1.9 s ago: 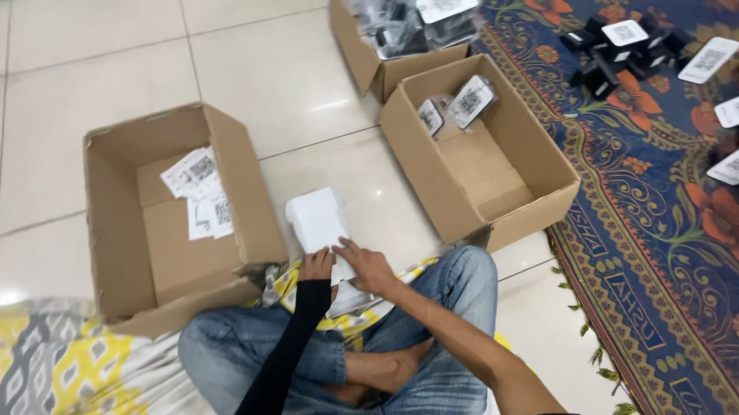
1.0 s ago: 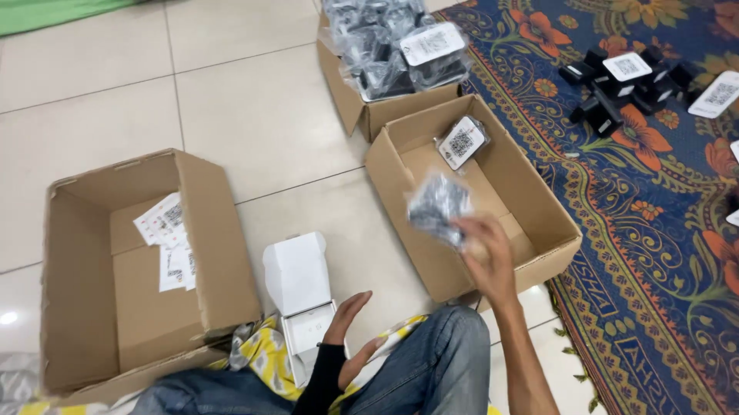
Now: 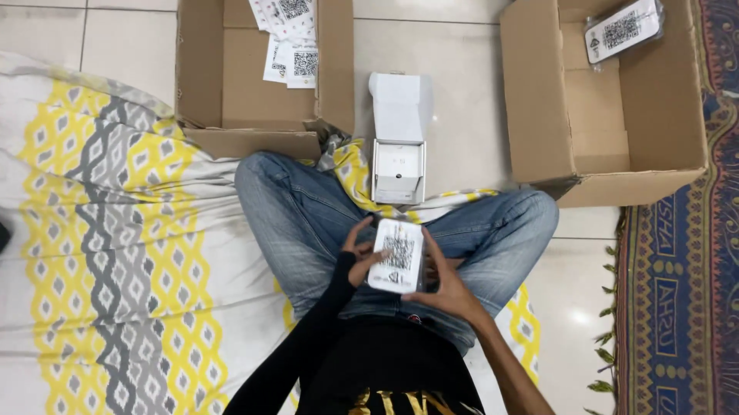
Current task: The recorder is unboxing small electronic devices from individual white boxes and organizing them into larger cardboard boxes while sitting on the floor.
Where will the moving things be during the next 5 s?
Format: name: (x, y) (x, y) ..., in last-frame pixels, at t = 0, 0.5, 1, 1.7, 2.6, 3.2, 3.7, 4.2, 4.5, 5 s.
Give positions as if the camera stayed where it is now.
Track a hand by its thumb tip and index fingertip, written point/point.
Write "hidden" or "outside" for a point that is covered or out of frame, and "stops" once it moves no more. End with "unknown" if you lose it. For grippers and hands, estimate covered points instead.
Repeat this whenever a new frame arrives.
small white product box: (398, 168) (398, 168) (398, 168) (398, 168) (398, 168) (400, 143) (403, 148) (400, 152) (405, 151) (412, 148)
plastic-wrapped QR code device: (397, 256) (391, 155) (368, 119) (368, 119) hidden hidden hidden hidden hidden hidden
white QR code card: (304, 65) (304, 65) (308, 59) (281, 112) (395, 147) (395, 164) (395, 164) hidden hidden hidden
left hand: (386, 256)/(370, 220) (387, 199)/(389, 162) (307, 56)/(288, 38) (275, 102)/(266, 88) (382, 125)/(365, 115) (383, 139)/(381, 100) (380, 168)/(380, 116) (381, 176)/(381, 128) (365, 166)/(391, 135) (400, 182)/(382, 150)
right hand: (404, 296)/(420, 232) (403, 194)/(404, 165) (307, 66)/(303, 61) (323, 104)/(316, 108) (416, 129)/(435, 122) (425, 149)/(428, 108) (403, 172)/(423, 116) (408, 172)/(418, 129) (444, 162)/(432, 129) (420, 182)/(446, 147)

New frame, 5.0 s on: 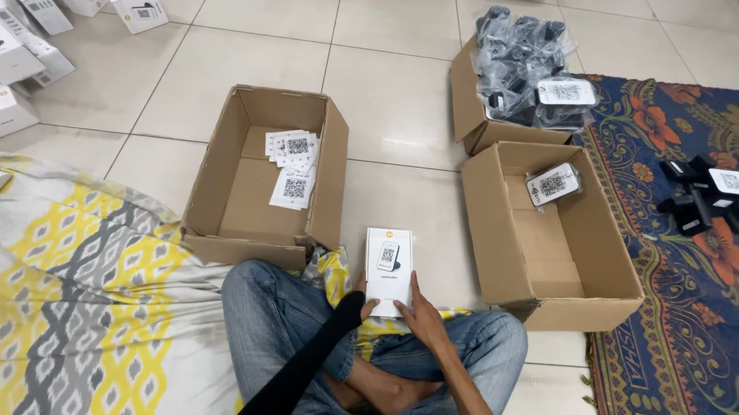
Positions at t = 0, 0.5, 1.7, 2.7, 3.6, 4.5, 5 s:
small white product box: hidden hidden hidden hidden outside outside (176, 390)
left hand: (376, 300)/(360, 269) (366, 291)/(359, 282) (205, 350)/(197, 320) (425, 344)/(439, 320) (342, 335)/(353, 313) outside (224, 404)/(195, 386)
right hand: (396, 302)/(418, 269) (401, 303)/(407, 288) (233, 313)/(220, 303) (478, 341)/(510, 314) (466, 316)/(462, 303) (175, 410)/(174, 376) (223, 388)/(220, 326)

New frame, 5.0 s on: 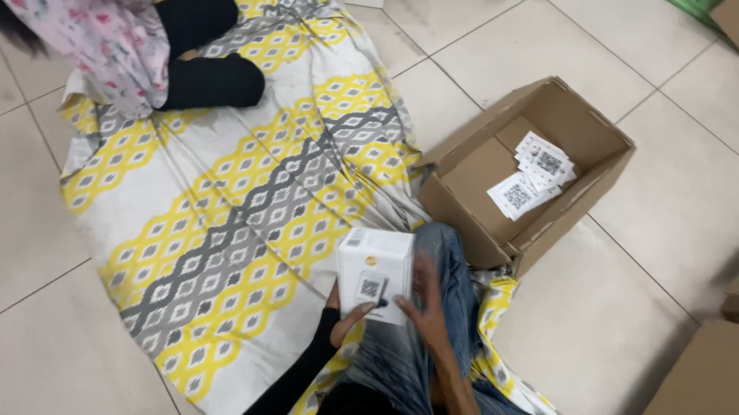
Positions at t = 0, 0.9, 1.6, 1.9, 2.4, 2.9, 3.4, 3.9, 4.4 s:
small white product box: (375, 274) (554, 337) (578, 342) (565, 335) (552, 330) (549, 328) (548, 330) (552, 331) (554, 337)
left hand: (369, 304)/(358, 272) (508, 350)/(543, 344) (615, 306)/(644, 301) (522, 341)/(548, 333) (524, 323)/(549, 320) (529, 324)/(551, 323) (515, 330)/(545, 328) (522, 340)/(557, 323) (613, 379)/(634, 362)
right hand: (392, 300)/(416, 255) (532, 404)/(533, 396) (512, 366)/(537, 341) (520, 371)/(543, 353) (524, 375)/(536, 364) (514, 354)/(527, 337) (525, 359)/(537, 347) (535, 350)/(568, 327) outside

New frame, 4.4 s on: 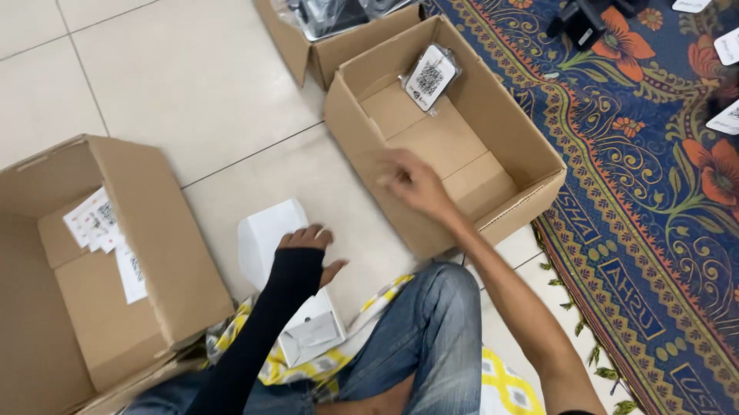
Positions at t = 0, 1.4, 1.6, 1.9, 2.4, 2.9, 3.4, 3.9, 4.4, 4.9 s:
plastic-wrapped QR code device: (430, 77) outside (397, 412) (358, 408) (296, 315) (282, 296) (293, 287) (281, 346) (274, 377) (274, 377)
white QR code card: (134, 272) (134, 272) (134, 272) (134, 272) (134, 272) (134, 272) (134, 272) (134, 272) (162, 241) (98, 317)
right hand: (389, 182)/(384, 158) (384, 414)/(370, 398) (405, 405)/(396, 375) outside/(372, 382) (318, 346)/(311, 305) (307, 326)/(298, 305) (320, 304)/(316, 267) (305, 345)/(300, 321) (154, 302)/(157, 288) (123, 303)/(122, 290)

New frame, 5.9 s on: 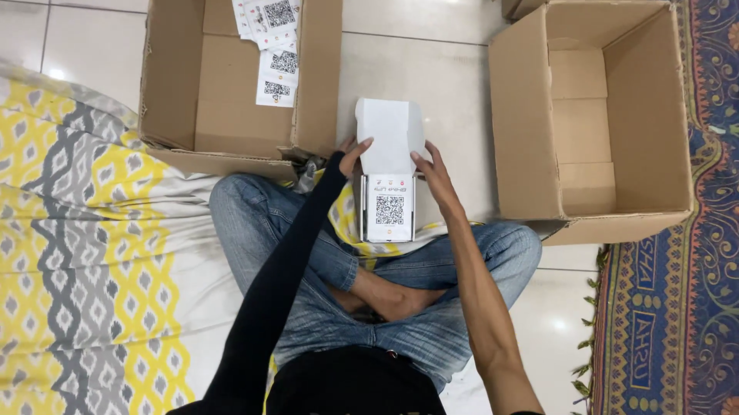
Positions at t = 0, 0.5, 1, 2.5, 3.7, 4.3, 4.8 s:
small white product box: (388, 201) (400, 213) (397, 179) (412, 87) hidden hidden hidden
small white product box: hidden hidden hidden hidden (28, 330) (167, 301) (200, 259)
left hand: (370, 149)/(359, 139) (386, 215)/(375, 169) (365, 189)/(389, 174) (389, 175)/(392, 146) (129, 244)/(102, 225) (149, 326)/(172, 324) (221, 284)/(198, 267)
right hand: (413, 159)/(430, 144) (418, 209)/(420, 175) (434, 212)/(416, 179) (403, 183)/(405, 155) (203, 260)/(189, 252) (192, 294)/(190, 273) (254, 263)/(258, 224)

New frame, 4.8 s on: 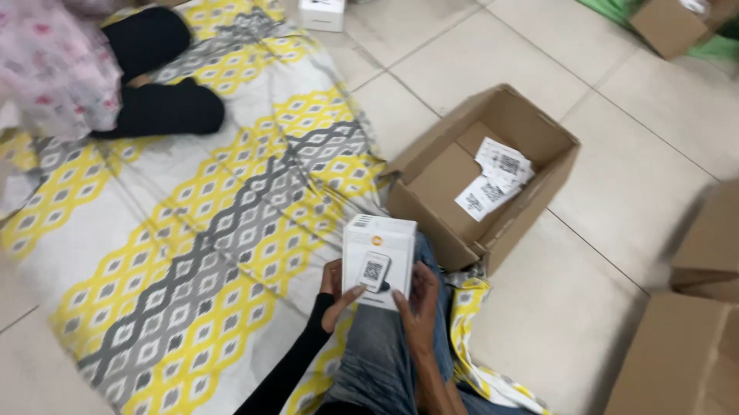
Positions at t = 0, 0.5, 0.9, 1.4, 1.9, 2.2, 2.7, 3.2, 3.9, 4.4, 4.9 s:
small white product box: (378, 262) (523, 343) (527, 335) (530, 331) (540, 337) (527, 328) (516, 329) (513, 328) (516, 323) (520, 317) (523, 315)
left hand: (361, 290)/(350, 265) (489, 369)/(526, 341) (494, 349)/(540, 352) (493, 354)/(509, 349) (565, 306)/(585, 301) (490, 341)/(514, 328) (501, 339)/(513, 326) (484, 335)/(520, 330) (491, 333)/(509, 326) (501, 328)/(511, 321) (504, 326)/(514, 321)
right hand: (398, 293)/(417, 270) (529, 359)/(530, 348) (543, 366)/(519, 350) (518, 392)/(538, 371) (514, 350)/(544, 345) (512, 353)/(538, 344) (510, 364)/(534, 346) (499, 362)/(536, 331) (506, 351)/(536, 336) (511, 334)/(539, 332) (512, 334)/(536, 335)

